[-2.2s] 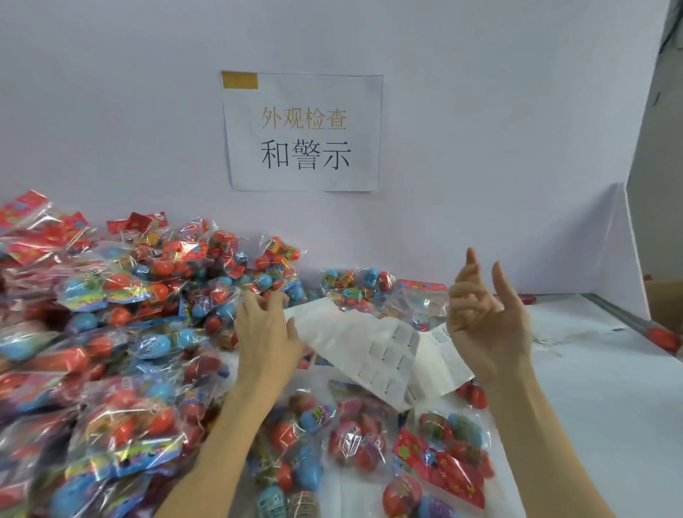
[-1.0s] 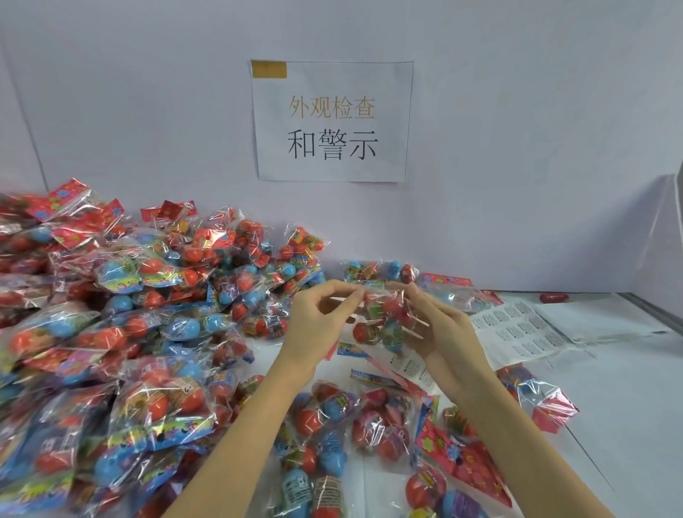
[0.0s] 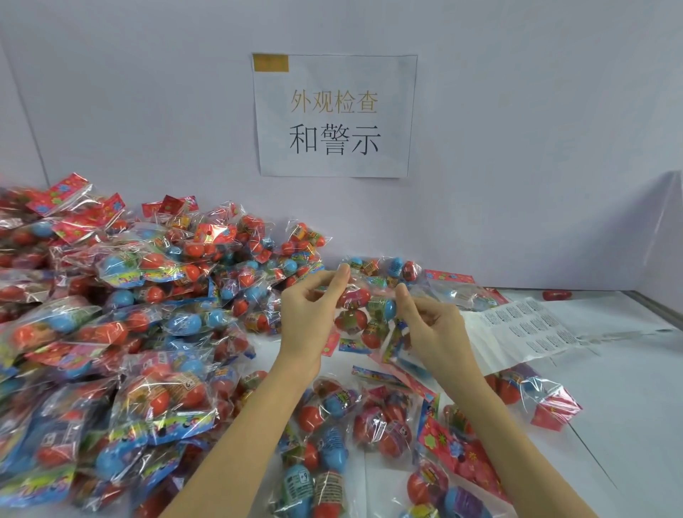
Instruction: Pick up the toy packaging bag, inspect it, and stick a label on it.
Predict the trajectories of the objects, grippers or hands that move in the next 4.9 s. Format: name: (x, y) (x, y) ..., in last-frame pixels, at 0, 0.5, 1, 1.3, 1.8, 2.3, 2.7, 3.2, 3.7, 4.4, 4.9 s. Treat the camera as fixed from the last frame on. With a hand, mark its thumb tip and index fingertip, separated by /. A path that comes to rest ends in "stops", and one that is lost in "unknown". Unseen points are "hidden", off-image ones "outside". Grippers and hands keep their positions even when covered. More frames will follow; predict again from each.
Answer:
clear bag of toy eggs with blue header: (366, 315) (366, 284) (375, 305) (366, 293) (371, 325) (362, 297) (356, 311) (372, 288) (368, 283) (361, 288) (325, 280)
white label sheet: (475, 340) (475, 340) (475, 340) (475, 340) (475, 340) (475, 340) (475, 340) (475, 340) (475, 340) (475, 340) (415, 340)
left hand: (344, 266)/(353, 275) (341, 262)/(335, 248) (354, 274)/(359, 283) (334, 267)/(338, 272) (364, 293)/(368, 301) (345, 284)/(343, 290) (338, 278)/(341, 281) (366, 285)/(362, 293) (346, 292)/(363, 290) (355, 280)/(340, 262) (340, 299)/(356, 287)
right hand: (399, 286)/(379, 317) (391, 297)/(383, 281) (414, 283)/(393, 286) (398, 295)/(385, 297) (399, 298)/(388, 305) (379, 304)/(378, 294) (390, 300)/(372, 305) (401, 296)/(383, 287) (374, 319)/(372, 298) (386, 305)/(374, 291) (413, 319)/(403, 293)

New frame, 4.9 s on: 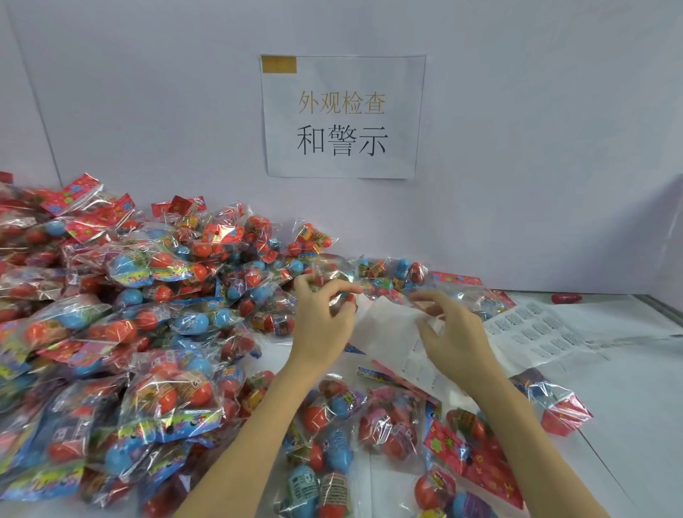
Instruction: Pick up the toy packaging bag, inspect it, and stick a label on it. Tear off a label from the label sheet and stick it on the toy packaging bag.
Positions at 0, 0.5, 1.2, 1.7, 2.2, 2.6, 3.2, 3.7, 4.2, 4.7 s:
clear bag of toy eggs with blue header: (331, 281) (368, 283) (354, 292) (352, 296) (346, 294) (288, 260) (318, 249) (366, 294) (366, 291) (366, 288)
white label sheet: (422, 342) (418, 335) (406, 336) (398, 339) (393, 341) (403, 320) (404, 326) stops
left hand: (346, 300)/(362, 288) (371, 321)/(378, 289) (368, 317)/(367, 312) (370, 318)/(367, 318) (367, 320)/(363, 310) (332, 309)/(295, 241) (329, 257)/(333, 235) (366, 310)/(379, 282) (372, 301)/(384, 282) (379, 303)/(382, 281)
right hand: (419, 321)/(409, 295) (403, 298)/(391, 288) (375, 327)/(374, 312) (377, 325)/(376, 301) (380, 319)/(382, 315) (432, 288)/(430, 280) (394, 310)/(391, 302) (398, 301)/(400, 286) (395, 303)/(403, 284) (396, 306)/(401, 290)

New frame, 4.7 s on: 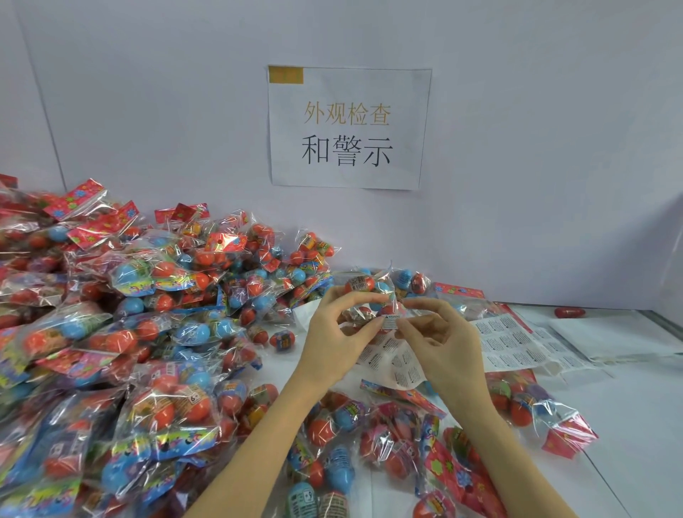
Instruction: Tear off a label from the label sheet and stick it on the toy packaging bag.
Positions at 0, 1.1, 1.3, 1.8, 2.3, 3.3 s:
clear bag of toy eggs with blue header: (369, 301) (372, 302) (372, 309) (382, 299) (395, 349) (393, 314)
left hand: (382, 317)/(385, 295) (384, 295)/(342, 241) (355, 283)/(359, 287) (363, 295)/(353, 277) (390, 321)/(389, 309) (385, 302)/(391, 300)
right hand: (399, 320)/(405, 304) (395, 316)/(388, 324) (397, 314)/(387, 328) (397, 314)/(388, 321) (423, 302)/(408, 311) (410, 304)/(397, 313)

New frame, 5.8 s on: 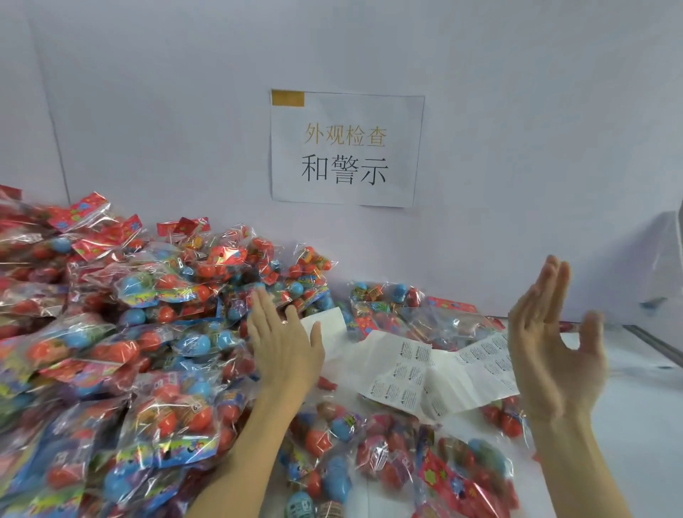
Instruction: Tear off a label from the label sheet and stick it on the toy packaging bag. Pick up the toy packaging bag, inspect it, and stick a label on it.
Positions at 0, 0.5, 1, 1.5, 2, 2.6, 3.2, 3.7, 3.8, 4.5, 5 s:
clear bag of toy eggs with blue header: (248, 300) (252, 301) (253, 294) (376, 307) (379, 341) (373, 348) (362, 357) (369, 343) (369, 349) (367, 321) (389, 345)

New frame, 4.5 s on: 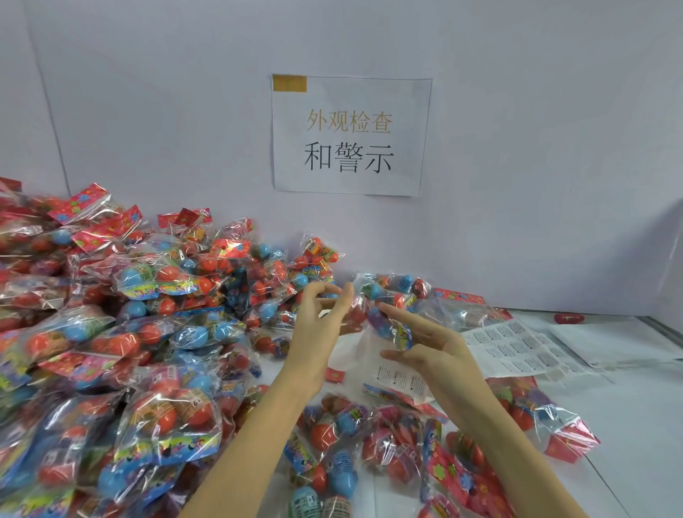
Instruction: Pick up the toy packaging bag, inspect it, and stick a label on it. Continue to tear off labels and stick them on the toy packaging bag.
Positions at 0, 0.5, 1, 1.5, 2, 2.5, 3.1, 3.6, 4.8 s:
white label sheet: (472, 355) (472, 355) (472, 355) (472, 355) (472, 355) (421, 367) (437, 352) (426, 350) (432, 356)
clear bag of toy eggs with blue header: (374, 312) (396, 337) (385, 323) (394, 305) (374, 315) (331, 302) (374, 301) (361, 306) (368, 314)
left hand: (351, 282)/(351, 289) (376, 306)/(386, 302) (356, 297)/(366, 292) (406, 337)/(407, 325) (356, 294)/(354, 294) (309, 288)/(317, 271) (395, 350)/(394, 312) (365, 324)/(369, 320) (371, 334)/(382, 326)
right hand: (396, 357)/(380, 311) (416, 308)/(401, 303) (416, 313)/(416, 300) (414, 308)/(403, 323) (411, 315)/(390, 324) (407, 346)/(389, 324) (435, 321)/(427, 315) (381, 337)/(383, 308) (385, 336)/(388, 335)

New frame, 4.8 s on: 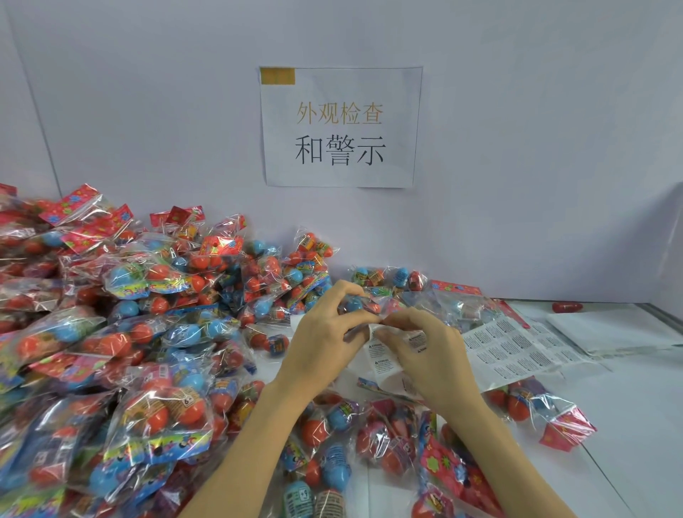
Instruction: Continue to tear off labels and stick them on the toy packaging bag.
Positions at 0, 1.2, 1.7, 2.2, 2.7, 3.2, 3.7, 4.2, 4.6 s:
clear bag of toy eggs with blue header: (361, 308) (357, 302) (348, 310) (315, 282) (339, 276) (357, 289) (353, 285) (368, 289) (360, 290)
left hand: (364, 328)/(375, 319) (359, 316)/(359, 315) (379, 319)/(367, 319) (314, 286)/(328, 263) (351, 287)/(354, 270) (368, 295)/(374, 278) (375, 302)/(372, 273) (387, 305)/(382, 275) (381, 302)/(329, 238)
right hand: (378, 329)/(380, 328) (384, 323)/(390, 313) (408, 305)/(406, 302) (429, 295)/(422, 279) (414, 299)/(406, 294) (393, 311)/(391, 307) (397, 304)/(407, 285) (407, 302)/(392, 306) (396, 308)/(402, 295)

